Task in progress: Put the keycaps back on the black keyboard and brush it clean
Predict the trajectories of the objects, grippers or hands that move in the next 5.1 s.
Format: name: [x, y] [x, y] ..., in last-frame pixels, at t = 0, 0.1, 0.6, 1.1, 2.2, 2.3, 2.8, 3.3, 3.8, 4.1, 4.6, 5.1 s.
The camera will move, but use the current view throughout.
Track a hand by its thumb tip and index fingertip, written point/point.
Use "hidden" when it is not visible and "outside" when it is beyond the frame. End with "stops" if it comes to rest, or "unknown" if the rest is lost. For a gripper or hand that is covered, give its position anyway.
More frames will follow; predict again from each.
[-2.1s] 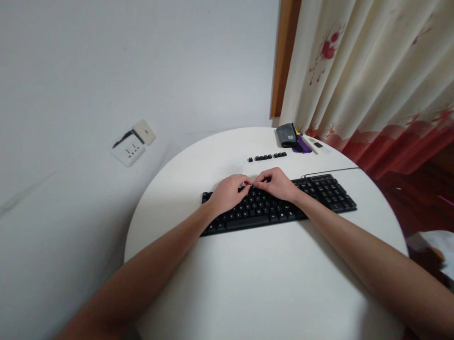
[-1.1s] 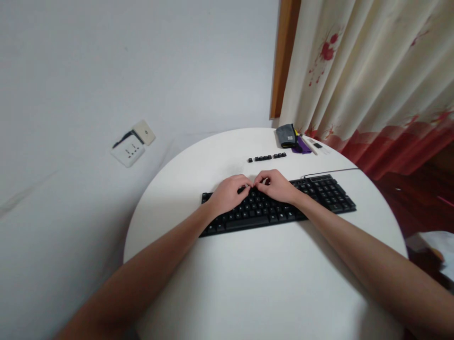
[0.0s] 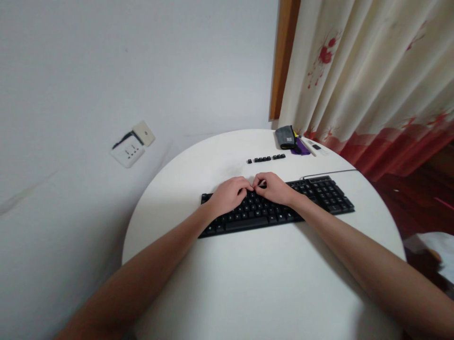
black keycap: [249, 161] [249, 161] [249, 161] [249, 161] [249, 159] [249, 158] [262, 174] [260, 180] [262, 186] stops
black keycap: [256, 160] [256, 160] [256, 160] [256, 160] [256, 160] [256, 159] [271, 175] [275, 177] [273, 179] [272, 179] [271, 180] [273, 177]
left hand: [244, 190]/[253, 192] [245, 190]/[253, 192] [246, 188]/[257, 185] [245, 189]/[257, 189] [254, 163]/[253, 157] [253, 162]/[254, 159] [268, 179]/[269, 175] [261, 184]/[263, 178] [261, 187]/[264, 187] [261, 186]/[264, 187] [262, 188]/[265, 190] [261, 190]/[269, 189]
right hand: [258, 189]/[254, 190] [258, 189]/[254, 190] [265, 179]/[258, 181] [291, 160]/[283, 162] [284, 176]/[277, 178] [283, 176]/[276, 178] [271, 178]/[271, 175] [272, 177]/[272, 178] [272, 179]/[271, 180] [271, 180]/[270, 180] [270, 180]/[269, 181] [272, 177]/[267, 176]

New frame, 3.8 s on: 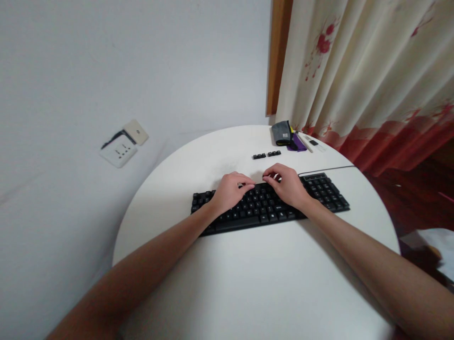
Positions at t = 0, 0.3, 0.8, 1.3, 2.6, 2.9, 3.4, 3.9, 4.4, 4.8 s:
left hand: [254, 186]/[257, 185] [253, 185]/[257, 185] [255, 187]/[258, 188] [253, 189]/[261, 188] [252, 187]/[259, 187] [252, 188]/[260, 186] [254, 191]/[263, 187] [254, 191]/[264, 186] [255, 192]/[263, 188] [258, 193]/[266, 187]
right hand: [265, 177]/[264, 178] [263, 178]/[262, 179] [262, 179]/[261, 179] [265, 175]/[260, 174] [262, 183]/[260, 184] [262, 184]/[261, 185] [264, 182]/[263, 187] [263, 180]/[264, 187] [265, 182]/[265, 187] [288, 158]/[283, 165]

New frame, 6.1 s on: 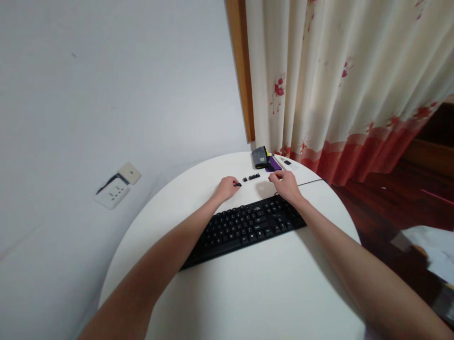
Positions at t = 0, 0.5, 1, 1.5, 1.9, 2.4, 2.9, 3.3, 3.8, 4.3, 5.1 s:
black keycap: [236, 184] [240, 197] [241, 205] [244, 205] [248, 207] [248, 207] hidden hidden hidden hidden hidden
black keycap: [239, 185] [246, 193] [254, 190] [254, 191] [254, 192] [253, 193] [252, 196] [251, 203] stops
left hand: [239, 187]/[240, 186] [250, 198]/[250, 194] [252, 207]/[252, 205] [247, 205]/[251, 204] [248, 208]/[254, 208] [249, 210]/[254, 212] [243, 206]/[251, 204] stops
right hand: [271, 175]/[269, 181] [248, 196]/[248, 193] [255, 191]/[253, 189] [254, 191]/[252, 189] [254, 191]/[252, 190] [253, 193]/[251, 192] [252, 195]/[251, 196] [252, 203]/[251, 204] stops

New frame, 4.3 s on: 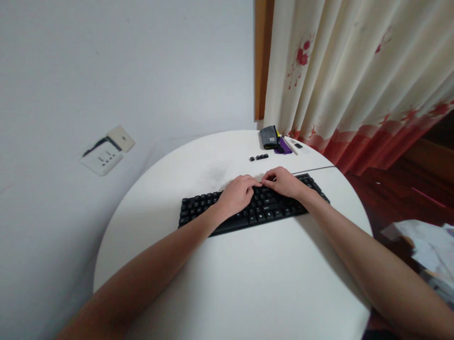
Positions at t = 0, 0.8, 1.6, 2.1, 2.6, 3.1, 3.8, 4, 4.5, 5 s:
black keycap: [252, 159] [252, 159] [252, 159] [252, 159] [255, 156] [267, 164] [262, 176] [263, 179] [269, 183] [269, 183]
black keycap: [258, 158] [258, 158] [258, 158] [258, 158] [260, 156] [274, 165] [277, 162] [277, 163] [274, 169] [273, 170]
left hand: [250, 188]/[263, 187] [252, 187]/[262, 184] [252, 187]/[262, 184] [252, 171]/[251, 164] [258, 158]/[255, 157] [272, 168]/[273, 164] [268, 179]/[270, 177] [268, 181]/[271, 182] [271, 182]/[272, 187] [271, 182]/[273, 186]
right hand: [262, 182]/[261, 185] [262, 182]/[261, 185] [262, 182]/[261, 185] [276, 163]/[274, 168] [287, 156]/[283, 161] [270, 169]/[272, 162] [274, 165]/[278, 162] [275, 165]/[273, 158] [273, 171]/[270, 168] [271, 172]/[269, 169]

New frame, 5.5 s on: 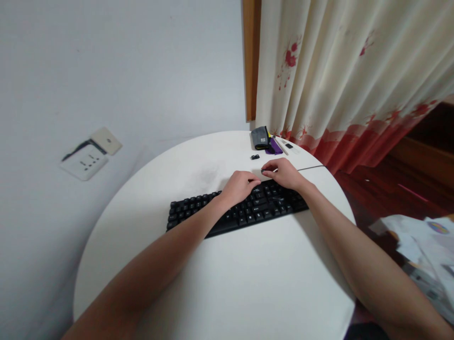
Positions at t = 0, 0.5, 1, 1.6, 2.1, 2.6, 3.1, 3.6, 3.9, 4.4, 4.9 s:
black keycap: [264, 171] [264, 177] [263, 182] [262, 182] [261, 182] [264, 181] [264, 183] [264, 183] [264, 184] hidden hidden
left hand: [260, 182]/[263, 184] [258, 181]/[259, 183] [259, 181]/[259, 186] [260, 183]/[257, 192] [261, 185]/[258, 190] [258, 182]/[267, 183] [254, 183]/[266, 183] [254, 184]/[265, 184] [254, 184]/[264, 185] [256, 182]/[263, 182] [244, 174]/[246, 168]
right hand: [263, 173]/[262, 172] [264, 178]/[262, 179] [263, 184]/[262, 183] [263, 184]/[262, 184] [263, 185]/[263, 184] [265, 180]/[263, 184] [265, 180]/[264, 183] [265, 181]/[264, 182] [265, 182]/[264, 183] [282, 158]/[281, 161] [283, 157]/[281, 160]

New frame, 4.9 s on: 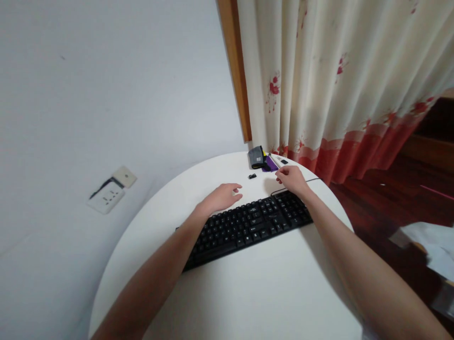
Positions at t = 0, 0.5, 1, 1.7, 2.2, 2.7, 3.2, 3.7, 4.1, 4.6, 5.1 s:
black keycap: [250, 177] [250, 177] [254, 178] [255, 188] [254, 189] [263, 192] [266, 196] [265, 197] [266, 197] [266, 199] hidden
black keycap: [254, 176] [254, 176] [259, 178] [261, 185] [261, 185] [271, 178] [274, 174] [270, 182] [270, 188] [268, 195] [269, 197]
left hand: [242, 194]/[244, 188] [255, 179]/[254, 169] [260, 181]/[262, 178] [263, 192]/[264, 186] [262, 190]/[264, 181] [267, 195]/[268, 192] [268, 195]/[269, 194] [267, 198]/[268, 196] [266, 197]/[268, 197] [267, 198]/[268, 197] [267, 199]/[269, 200]
right hand: [277, 174]/[276, 177] [278, 173]/[276, 175] [264, 184]/[263, 178] [262, 188]/[260, 185] [260, 185]/[262, 182] [270, 177]/[266, 176] [273, 175]/[270, 173] [271, 183]/[269, 183] [271, 189]/[269, 190] [270, 196]/[267, 197] [271, 199]/[269, 198]

